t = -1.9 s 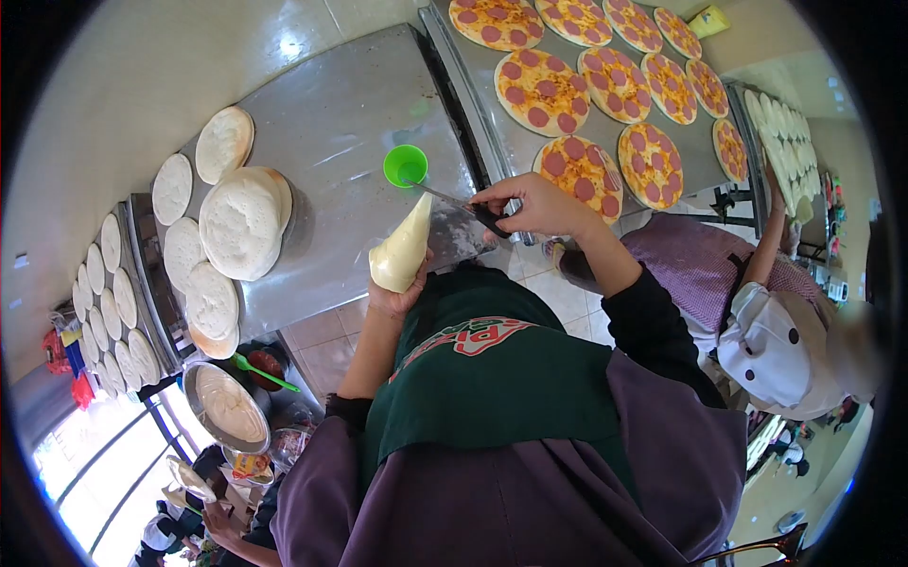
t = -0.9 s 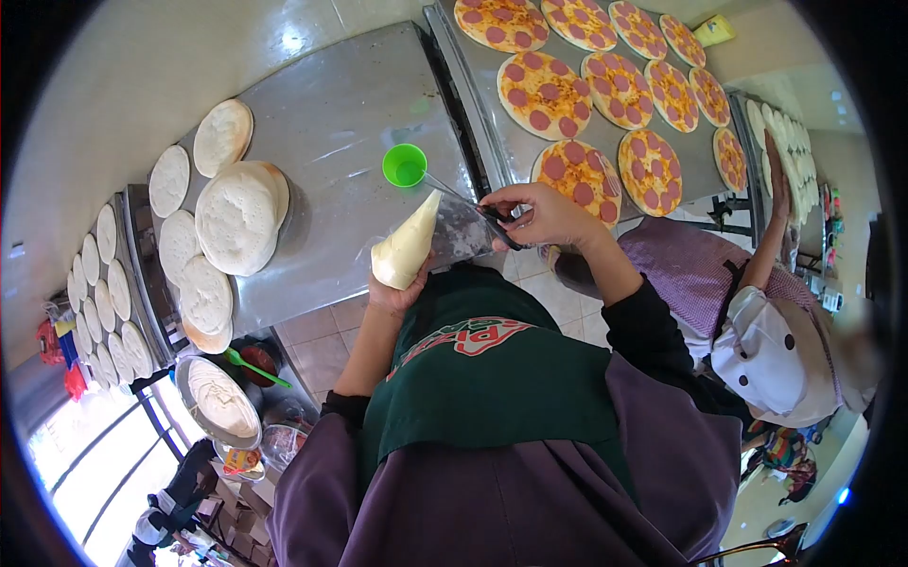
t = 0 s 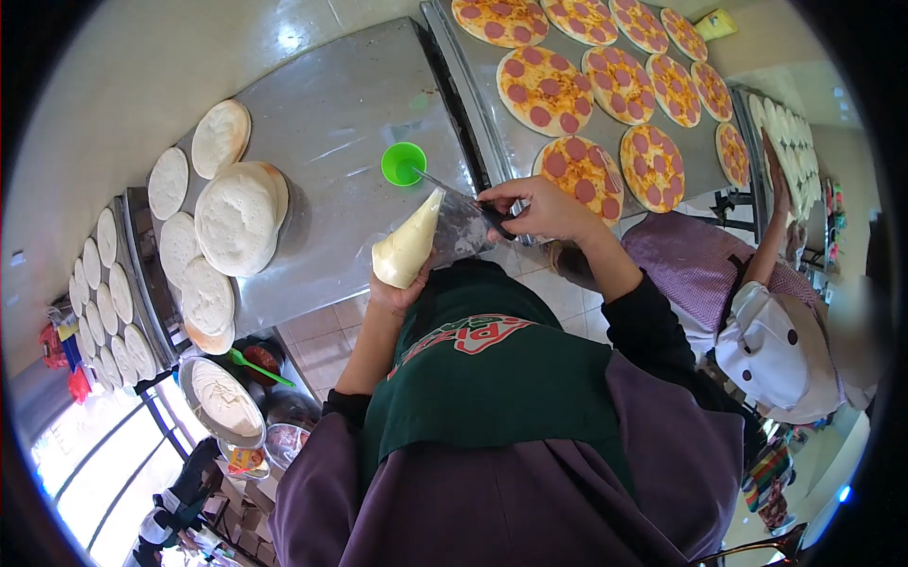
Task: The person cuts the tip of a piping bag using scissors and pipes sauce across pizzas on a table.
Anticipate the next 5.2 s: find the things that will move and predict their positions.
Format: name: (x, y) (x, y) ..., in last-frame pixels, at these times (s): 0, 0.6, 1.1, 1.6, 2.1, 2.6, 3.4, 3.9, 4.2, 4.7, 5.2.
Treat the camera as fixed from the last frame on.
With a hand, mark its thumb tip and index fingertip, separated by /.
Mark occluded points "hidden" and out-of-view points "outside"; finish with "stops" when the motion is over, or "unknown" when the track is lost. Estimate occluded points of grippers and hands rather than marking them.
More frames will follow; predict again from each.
clear piping bag of pale sauce: (407, 245) (374, 236) (338, 171) (648, 147) (699, 170) (669, 140) (677, 168) (656, 137) (681, 174) (639, 127) (673, 166)
black-handled scissors: (471, 201) (453, 213) (449, 204) (480, 223) stops
left hand: (381, 241)/(405, 228) (341, 231)/(361, 218) (311, 151)/(326, 149) (647, 154)/(660, 122) (727, 181)/(723, 181) (697, 135)/(689, 145) (703, 167)/(701, 173) (682, 128)/(681, 131) (703, 170)/(701, 174) (674, 107)/(677, 110) (697, 159)/(698, 164)
right hand: (498, 236)/(481, 201) (459, 225)/(470, 205) (453, 221)/(466, 193) (580, 147)/(625, 106) (667, 154)/(693, 138) (637, 133)/(651, 119) (649, 165)/(661, 152) (633, 134)/(644, 118) (653, 173)/(664, 160) (626, 115)/(642, 95) (648, 165)/(658, 152)

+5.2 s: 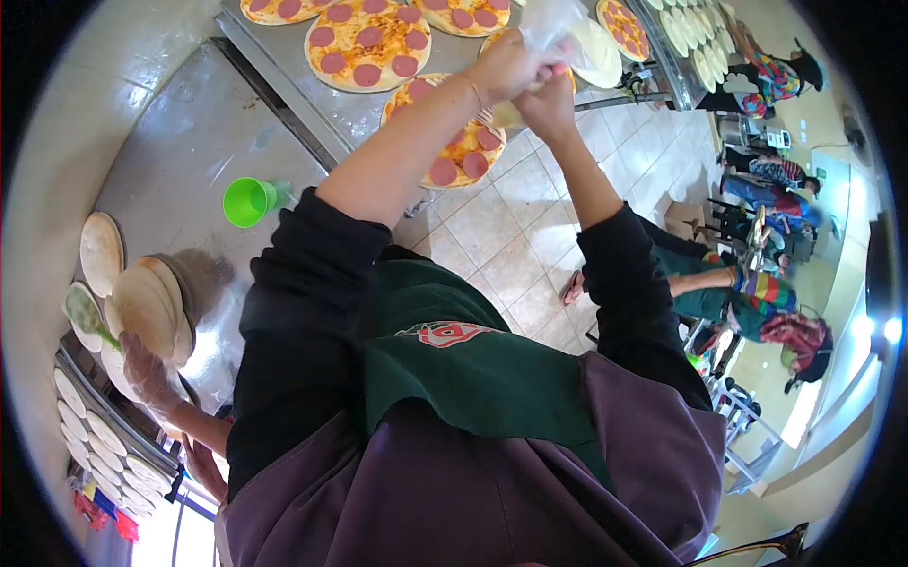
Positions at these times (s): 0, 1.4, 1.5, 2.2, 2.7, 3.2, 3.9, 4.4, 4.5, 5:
clear piping bag of pale sauce: (536, 68) (502, 64) (527, 79) (504, 73) (411, 62) (479, 83) (477, 90) (477, 95) (481, 98) (446, 92)
left hand: (565, 50)/(569, 55) (531, 42)/(534, 45) (549, 56)/(552, 61) (529, 53)/(534, 57) outside (503, 51)/(510, 55) (499, 52)/(504, 63) (497, 63)/(504, 67) (499, 61)/(502, 74) (463, 51)/(471, 59)
right hand: (503, 80)/(513, 58) (474, 84)/(486, 50) (494, 96)/(507, 63) (474, 90)/(487, 67) (388, 52)/(400, 34) (454, 97)/(467, 68) (451, 106)/(460, 80) (455, 116)/(465, 87) (456, 118)/(467, 89) (421, 112)/(437, 83)

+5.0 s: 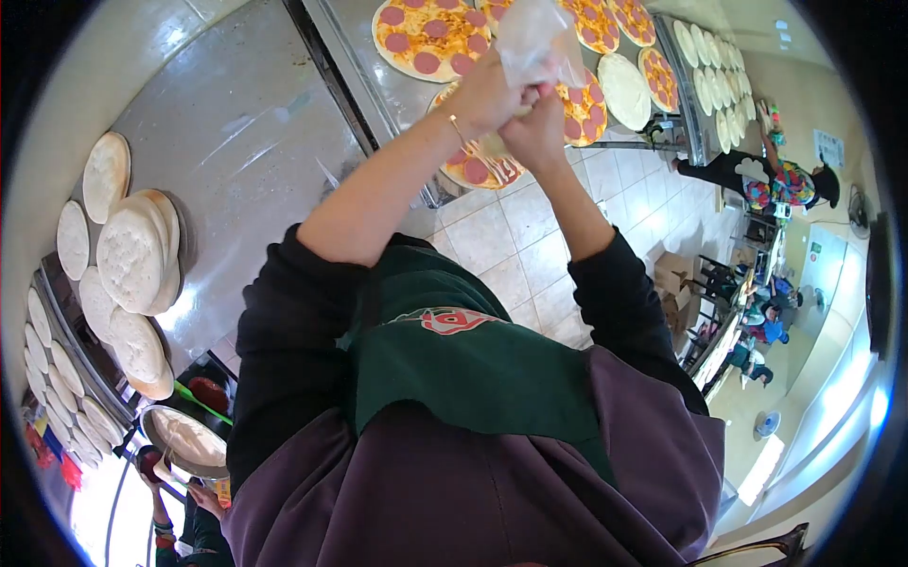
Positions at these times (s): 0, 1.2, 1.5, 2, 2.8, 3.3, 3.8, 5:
clear piping bag of pale sauce: (519, 96) (496, 99) (504, 104) (508, 119) (560, 75) (689, 105) (681, 86) (651, 58)
left hand: (552, 66)/(553, 75) (531, 65)/(531, 71) (538, 72)/(534, 86) (541, 89)/(541, 95) (646, 218)/(684, 221) (713, 108)/(707, 90) (726, 84)/(711, 88) (692, 42)/(678, 49)
right hand: (487, 109)/(506, 87) (467, 109)/(485, 93) (471, 119)/(488, 102) (476, 130)/(490, 114) (539, 94)/(547, 83) (669, 96)/(670, 82) (671, 72)/(678, 61) (638, 46)/(641, 45)

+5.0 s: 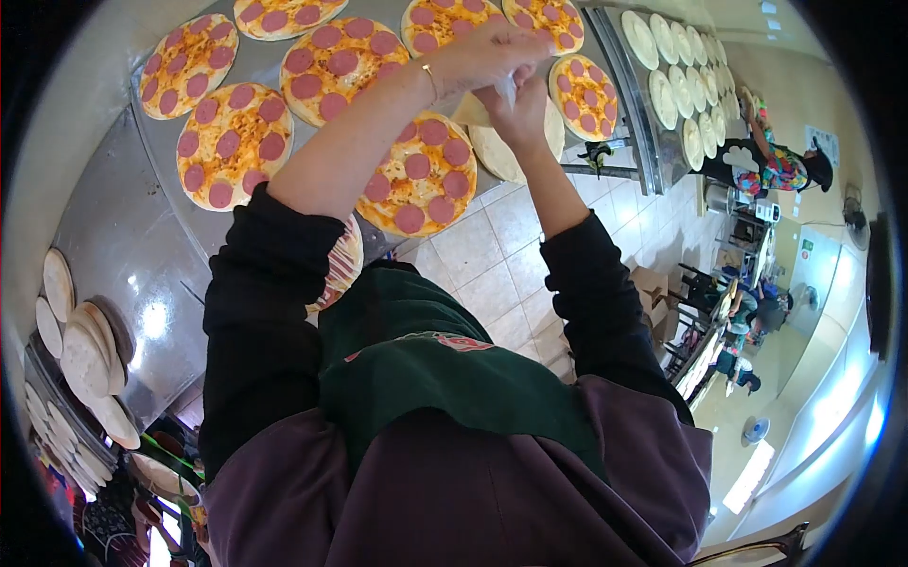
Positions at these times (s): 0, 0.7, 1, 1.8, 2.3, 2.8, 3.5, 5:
clear piping bag of pale sauce: (482, 103) (454, 99) (479, 124) (483, 151) (436, 123) (408, 114) (391, 126) (361, 150)
left hand: (555, 53)/(524, 75) (524, 38)/(494, 63) (544, 66)/(514, 89) (547, 89)/(516, 114) (496, 53)/(469, 82) (468, 27)/(448, 64) (444, 33)/(422, 74) (397, 43)/(387, 88)
right hand: (472, 84)/(485, 76) (445, 72)/(463, 64) (469, 100)/(486, 92) (473, 120)/(493, 114) (429, 94)/(449, 89) (407, 85)/(428, 82) (381, 95)/(411, 91) (353, 115)/(379, 106)

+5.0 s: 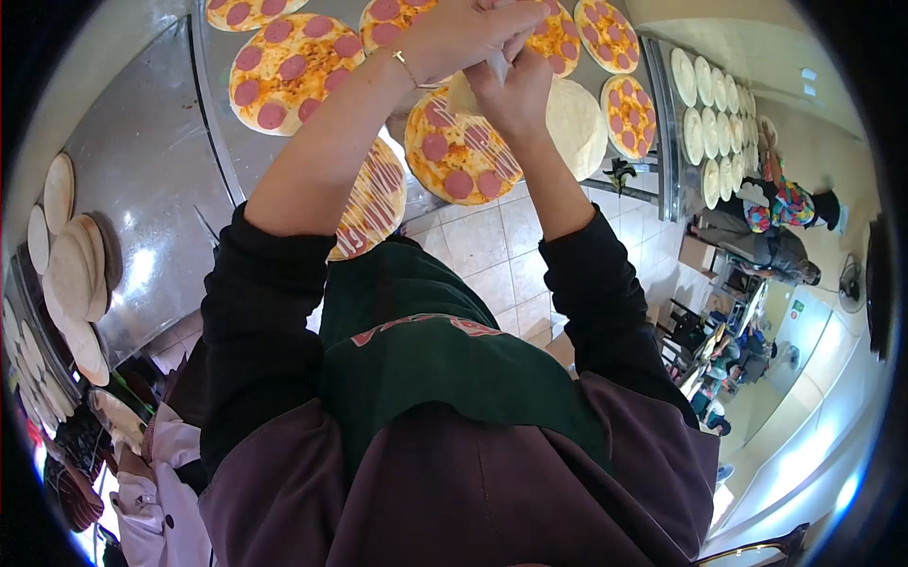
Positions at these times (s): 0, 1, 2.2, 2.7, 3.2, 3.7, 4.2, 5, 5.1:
clear piping bag of pale sauce: (471, 91) (510, 164) (458, 140) (449, 136) (467, 164) (479, 181) (465, 183) (490, 179) (509, 178)
left hand: (550, 10)/(527, 42) (570, 96)/(541, 125) (520, 62)/(496, 95) (513, 52)/(493, 87) (526, 86)/(500, 122) (533, 105)/(510, 136) (517, 104)/(496, 138) (556, 113)/(529, 138) (578, 124)/(551, 143)
right hand: (466, 60)/(486, 62) (501, 133)/(519, 132) (454, 109)/(477, 106) (442, 103)/(466, 102) (467, 131)/(482, 126) (475, 148)/(487, 144) (464, 149)/(476, 143) (480, 144)/(496, 128) (497, 142)/(517, 121)

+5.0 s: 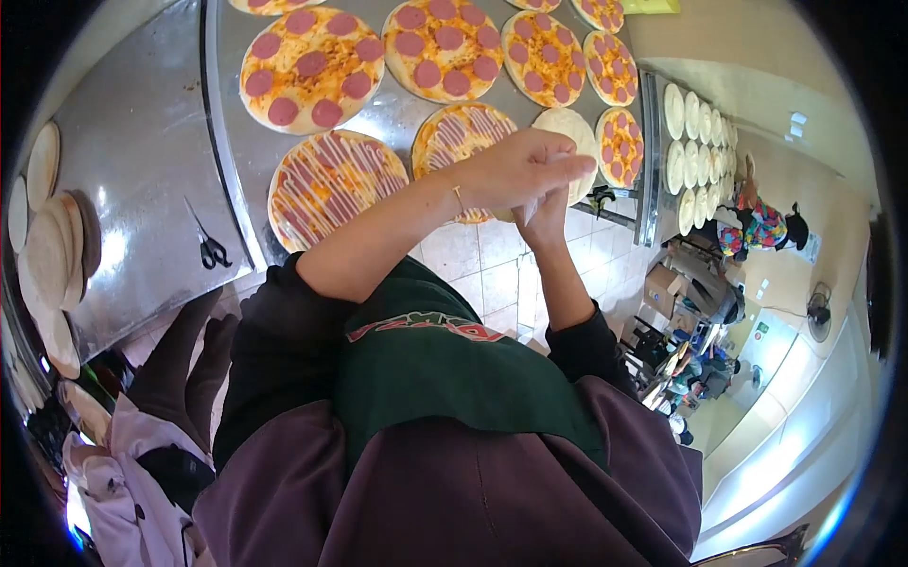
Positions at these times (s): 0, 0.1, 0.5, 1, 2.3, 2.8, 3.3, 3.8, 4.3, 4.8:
clear piping bag of pale sauce: (514, 211) (529, 212) (580, 202) (700, 175) (689, 144) (689, 153) (684, 137) (684, 124) (685, 152) (684, 152)
left hand: (588, 163)/(558, 181) (603, 175)/(575, 187) (640, 175)/(622, 187) (735, 171)/(720, 176) (722, 134)/(714, 140) (721, 141)/(715, 147) (720, 124)/(713, 129) (719, 113)/(713, 117) (719, 137)/(712, 143) (716, 136)/(710, 142)
right hand: (505, 176)/(519, 161) (519, 174)/(538, 156) (557, 169)/(560, 150) (696, 158)/(702, 149) (684, 132)/(686, 129) (684, 140)/(686, 137) (680, 125)/(683, 122) (682, 113)/(683, 108) (683, 138)/(685, 134) (681, 139)/(684, 135)

